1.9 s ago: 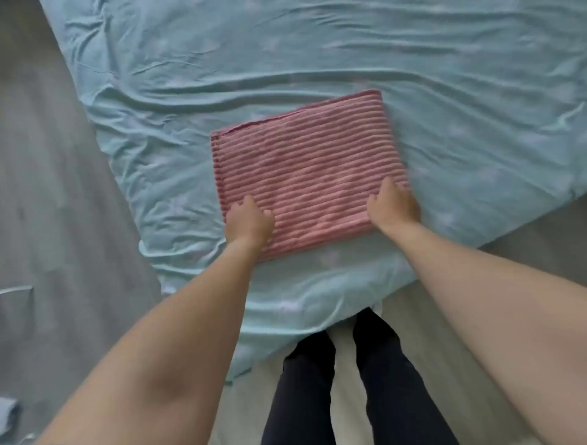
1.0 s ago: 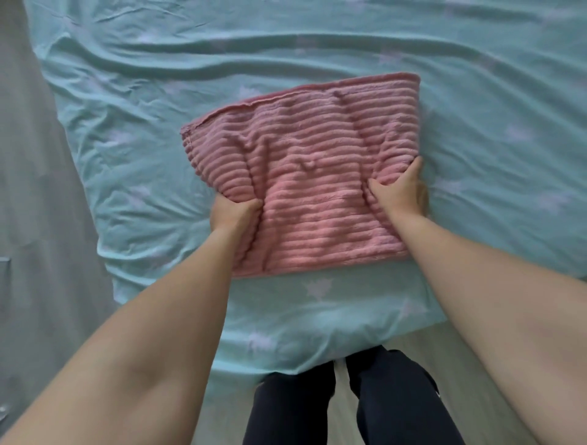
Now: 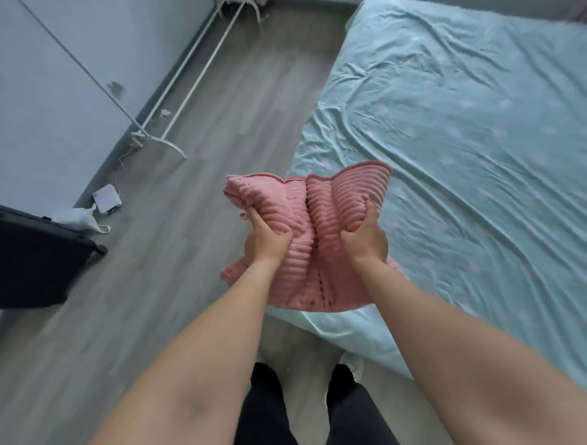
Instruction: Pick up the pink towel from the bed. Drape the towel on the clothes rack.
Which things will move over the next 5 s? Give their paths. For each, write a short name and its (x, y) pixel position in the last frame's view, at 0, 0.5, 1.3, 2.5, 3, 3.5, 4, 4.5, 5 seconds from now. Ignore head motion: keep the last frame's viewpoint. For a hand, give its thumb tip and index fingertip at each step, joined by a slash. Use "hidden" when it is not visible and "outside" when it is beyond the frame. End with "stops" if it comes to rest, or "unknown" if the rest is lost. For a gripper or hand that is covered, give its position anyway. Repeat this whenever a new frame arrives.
pink ribbed towel: (314, 239) (123, 233) (48, 86) outside outside outside outside outside outside
left hand: (292, 230)/(244, 206) (96, 216)/(34, 195) (17, 65)/outside outside outside outside outside outside outside
right hand: (347, 232)/(372, 201) (158, 207)/(184, 168) (71, 56)/(95, 27) outside outside outside outside outside outside

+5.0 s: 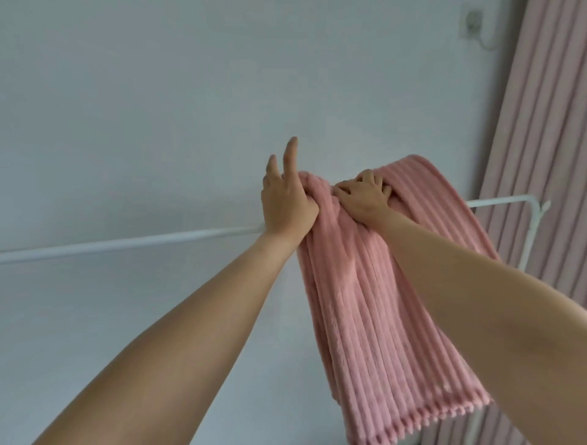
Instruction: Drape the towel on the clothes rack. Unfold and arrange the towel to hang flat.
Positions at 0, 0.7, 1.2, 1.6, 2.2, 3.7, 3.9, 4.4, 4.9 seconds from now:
pink ribbed towel: (381, 294) (372, 285) (376, 291) (383, 268) (387, 259) (374, 308) (366, 303) (378, 300) (414, 306)
left hand: (300, 192)/(290, 145) (326, 202)/(321, 214) (328, 201)/(325, 209) (346, 190)/(331, 200) (343, 206)/(309, 191) (320, 272)/(301, 266) (314, 286)/(300, 279) (323, 225)/(301, 233) (339, 263)/(327, 253)
right hand: (335, 183)/(335, 189) (357, 224)/(361, 218) (369, 275)/(387, 278) (399, 229)/(418, 193) (362, 192)/(357, 197) (430, 247)/(428, 262) (422, 276)/(422, 289) (425, 214)/(427, 228) (449, 194)/(451, 206)

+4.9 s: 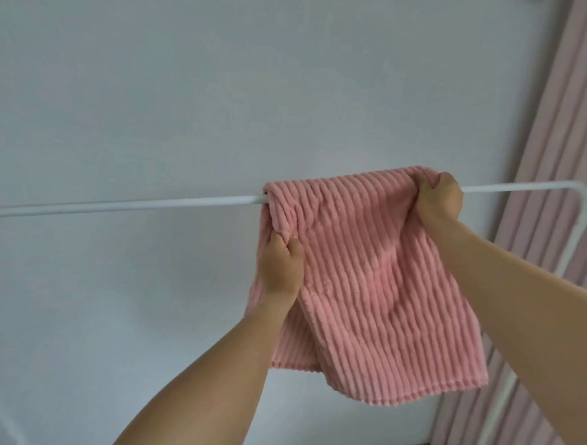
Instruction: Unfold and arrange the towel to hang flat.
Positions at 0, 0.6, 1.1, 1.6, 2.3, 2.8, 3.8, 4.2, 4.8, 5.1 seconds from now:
pink ribbed towel: (367, 284) (347, 278) (352, 290) (348, 278) (347, 270) (334, 278) (329, 264) (237, 279) (200, 275) (199, 284)
left hand: (290, 235)/(284, 226) (265, 176)/(265, 179) (291, 181)/(293, 170) (329, 184)/(313, 199) (330, 194)/(316, 182) (325, 206)/(330, 174) (268, 175)/(273, 174) (231, 203)/(237, 201) (187, 183)/(198, 180) (158, 176)/(168, 179)
right hand: (424, 173)/(430, 187) (427, 181)/(425, 194) (446, 183)/(453, 190) (437, 183)/(436, 184) (351, 132)/(354, 144) (381, 184)/(394, 198) (372, 192)/(360, 195) (225, 197)/(250, 191) (196, 157)/(190, 155) (170, 196)/(180, 187)

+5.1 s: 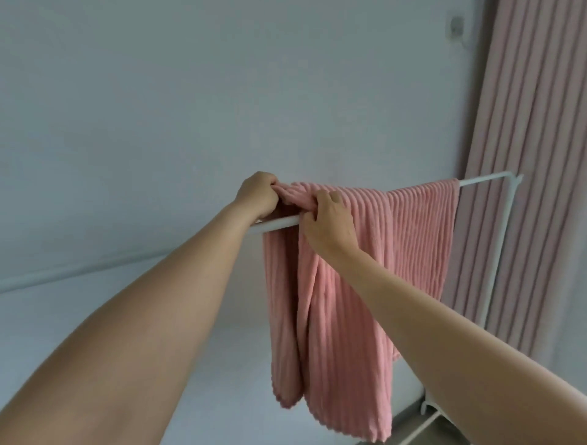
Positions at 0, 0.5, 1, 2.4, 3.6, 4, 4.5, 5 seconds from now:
pink ribbed towel: (362, 289) (339, 267) (343, 284) (331, 307) (329, 289) (338, 285) (326, 277) (270, 278)
left hand: (274, 195)/(282, 198) (274, 213)/(252, 220) (212, 219)/(203, 232) (137, 245)/(141, 238) (157, 393)/(168, 391) (167, 420)/(172, 398) (180, 416)/(162, 414) (442, 429)/(434, 431)
right hand: (311, 213)/(311, 203) (309, 192)/(296, 183) (263, 251)/(264, 213) (175, 256)/(181, 249) (159, 425)/(158, 430) (162, 441)/outside (270, 439)/(284, 430) outside/(526, 429)

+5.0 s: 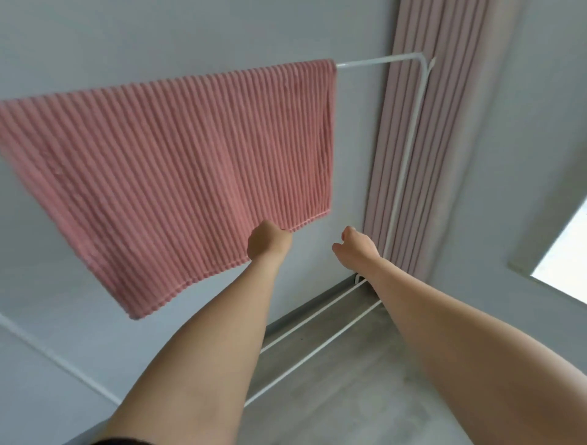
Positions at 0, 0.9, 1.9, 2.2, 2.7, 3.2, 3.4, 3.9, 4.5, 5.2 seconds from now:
pink ribbed towel: (197, 174) (197, 174) (181, 189) (187, 192) (188, 198) (210, 184) (230, 177) (272, 164) (303, 160) (296, 160)
left hand: (280, 235)/(277, 238) (355, 195)/(355, 197) (337, 84)/(330, 78) (334, 79)/(329, 79) (334, 82)/(329, 78) (354, 71)/(347, 74) (363, 73)/(360, 75) (401, 67)/(401, 68) (430, 60)/(427, 61) (416, 42)/(409, 53)
right hand: (341, 244)/(347, 237) (379, 190)/(380, 192) (329, 85)/(325, 85) (330, 81)/(331, 80) (327, 81)/(327, 87) (342, 69)/(347, 75) (357, 66)/(364, 75) (402, 65)/(399, 73) (427, 61)/(421, 67) (424, 45)/(420, 55)

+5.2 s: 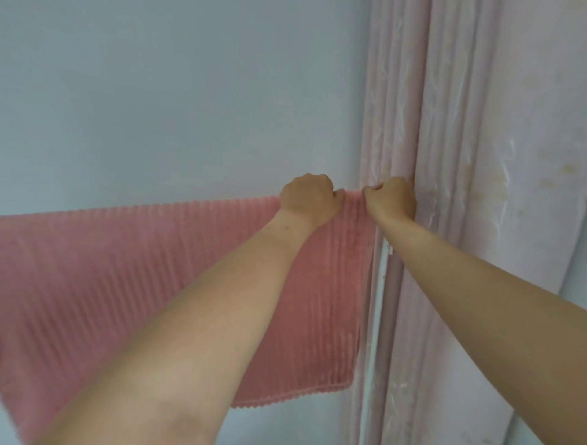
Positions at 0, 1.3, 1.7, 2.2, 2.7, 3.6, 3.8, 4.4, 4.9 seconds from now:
pink ribbed towel: (183, 307) (174, 301) (171, 307) (137, 307) (138, 320) (2, 327) (15, 322) (16, 326) outside
left hand: (337, 186)/(321, 203) (261, 183)/(265, 189) (257, 192)/(267, 197) (185, 181)/(190, 186) (43, 221)/(72, 218) (7, 222)/(28, 214) outside outside outside
right hand: (366, 189)/(368, 201) (362, 200)/(358, 207) (283, 174)/(296, 187) (185, 170)/(187, 174) (98, 250)/(109, 240) outside outside/(13, 209) outside/(14, 220) outside

